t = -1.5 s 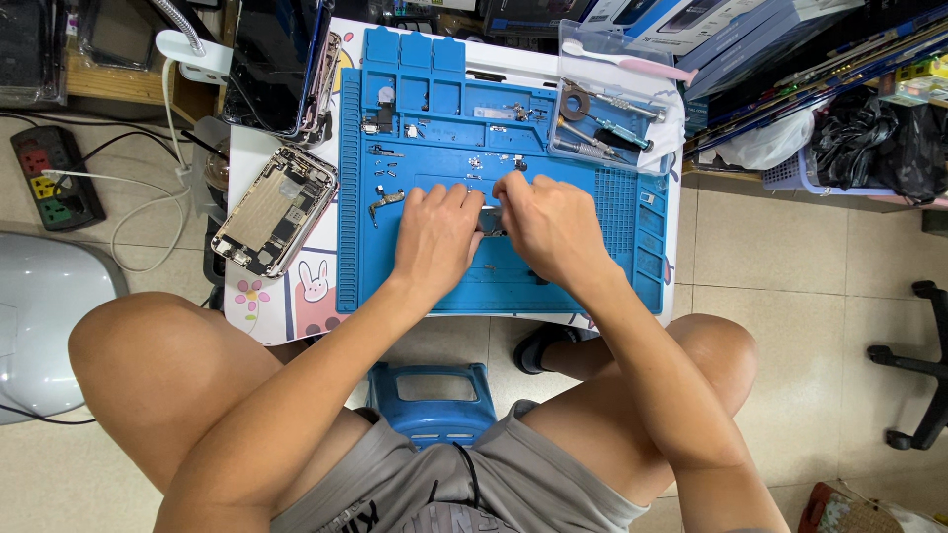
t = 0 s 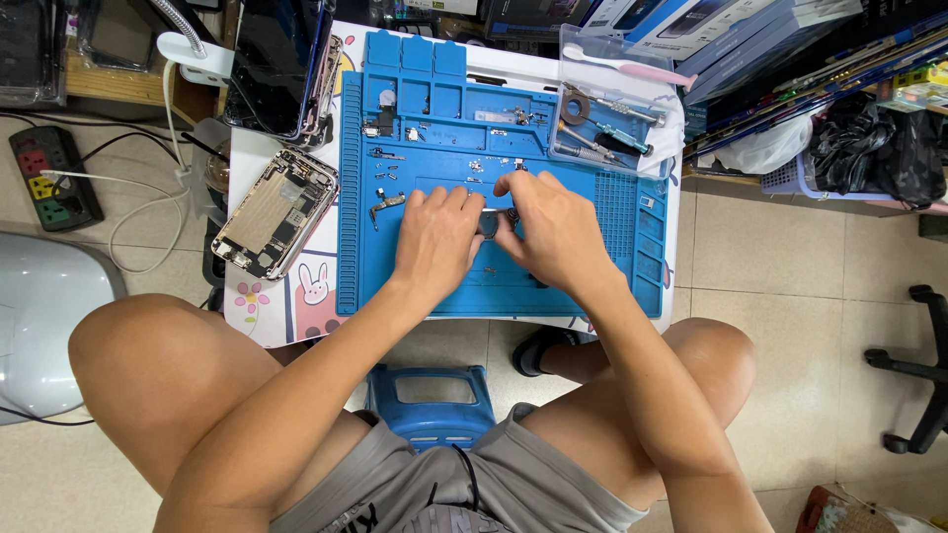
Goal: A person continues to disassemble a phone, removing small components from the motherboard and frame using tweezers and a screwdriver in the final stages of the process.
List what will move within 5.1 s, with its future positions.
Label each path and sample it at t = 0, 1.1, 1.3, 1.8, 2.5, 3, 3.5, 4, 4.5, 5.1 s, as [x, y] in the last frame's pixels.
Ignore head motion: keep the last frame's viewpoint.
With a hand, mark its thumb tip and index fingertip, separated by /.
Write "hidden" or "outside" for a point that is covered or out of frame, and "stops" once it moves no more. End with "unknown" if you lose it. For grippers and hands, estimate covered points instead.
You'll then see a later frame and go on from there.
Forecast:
right hand: [500, 213]/[503, 199] [506, 209]/[503, 206] [506, 211]/[502, 209] [512, 207]/[507, 205] [511, 211]/[508, 209] [511, 231]/[514, 215] [519, 230]/[523, 214] [513, 245]/[507, 229] [510, 241]/[506, 227] [503, 233]/[503, 228]

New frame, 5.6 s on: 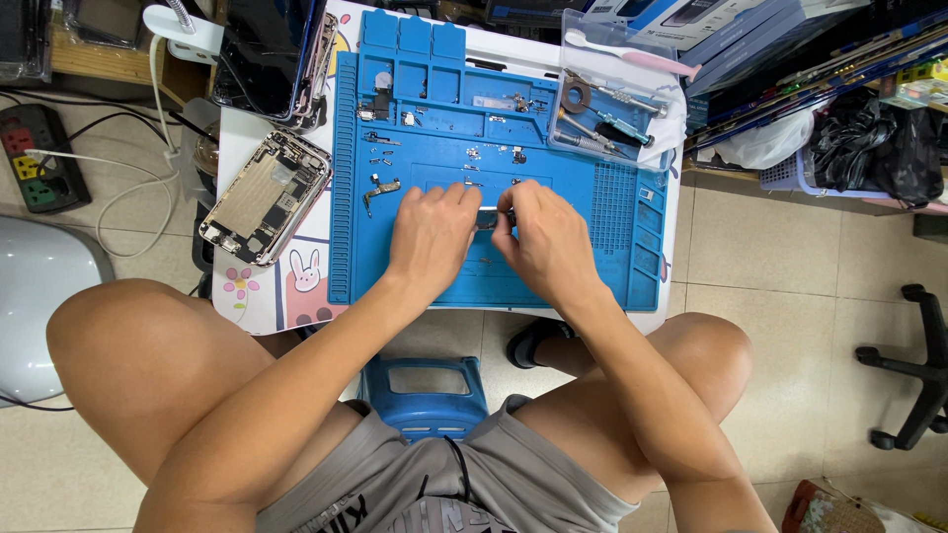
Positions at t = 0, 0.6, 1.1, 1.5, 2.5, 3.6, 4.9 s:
right hand: [508, 214]/[506, 211] [504, 215]/[495, 195] [505, 203]/[499, 196] [510, 198]/[509, 198] [504, 203]/[506, 207] [512, 204]/[504, 196] [506, 212]/[501, 204]

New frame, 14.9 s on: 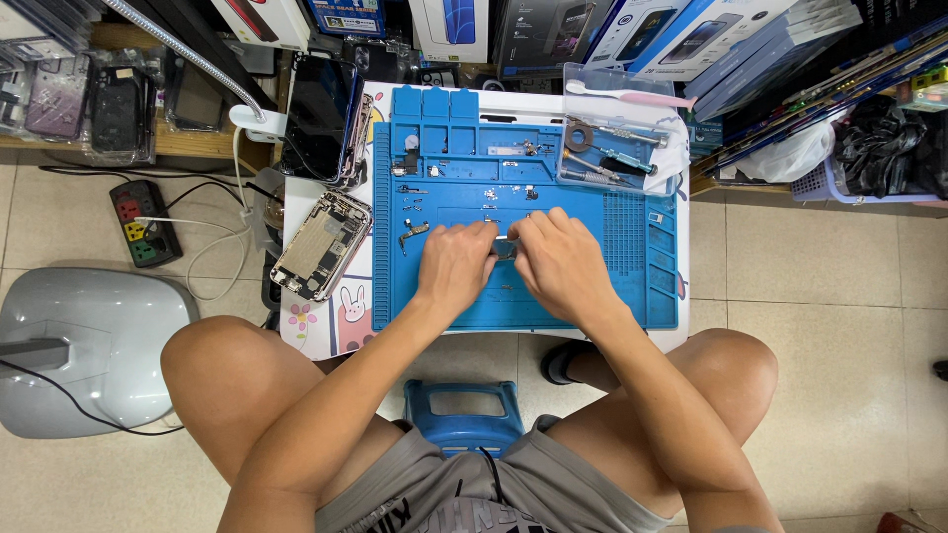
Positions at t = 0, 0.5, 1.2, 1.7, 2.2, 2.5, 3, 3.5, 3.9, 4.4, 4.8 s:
right hand: [522, 244]/[518, 241] [527, 253]/[527, 244] [529, 251]/[532, 239] [524, 255]/[527, 246] [525, 254]/[526, 244] [524, 254]/[526, 244] [524, 254]/[526, 248] [522, 254]/[525, 249] [521, 253]/[526, 250] [519, 238]/[522, 243] [514, 242]/[502, 224]

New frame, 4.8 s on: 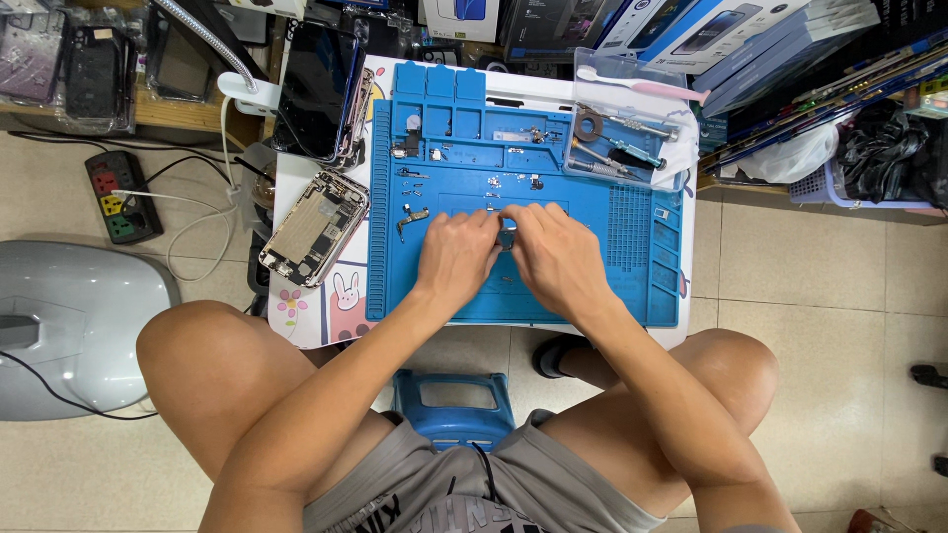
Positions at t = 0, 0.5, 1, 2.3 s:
right hand: [519, 233]/[507, 214] [516, 220]/[515, 204] [525, 229]/[516, 218] [546, 232]/[540, 223]

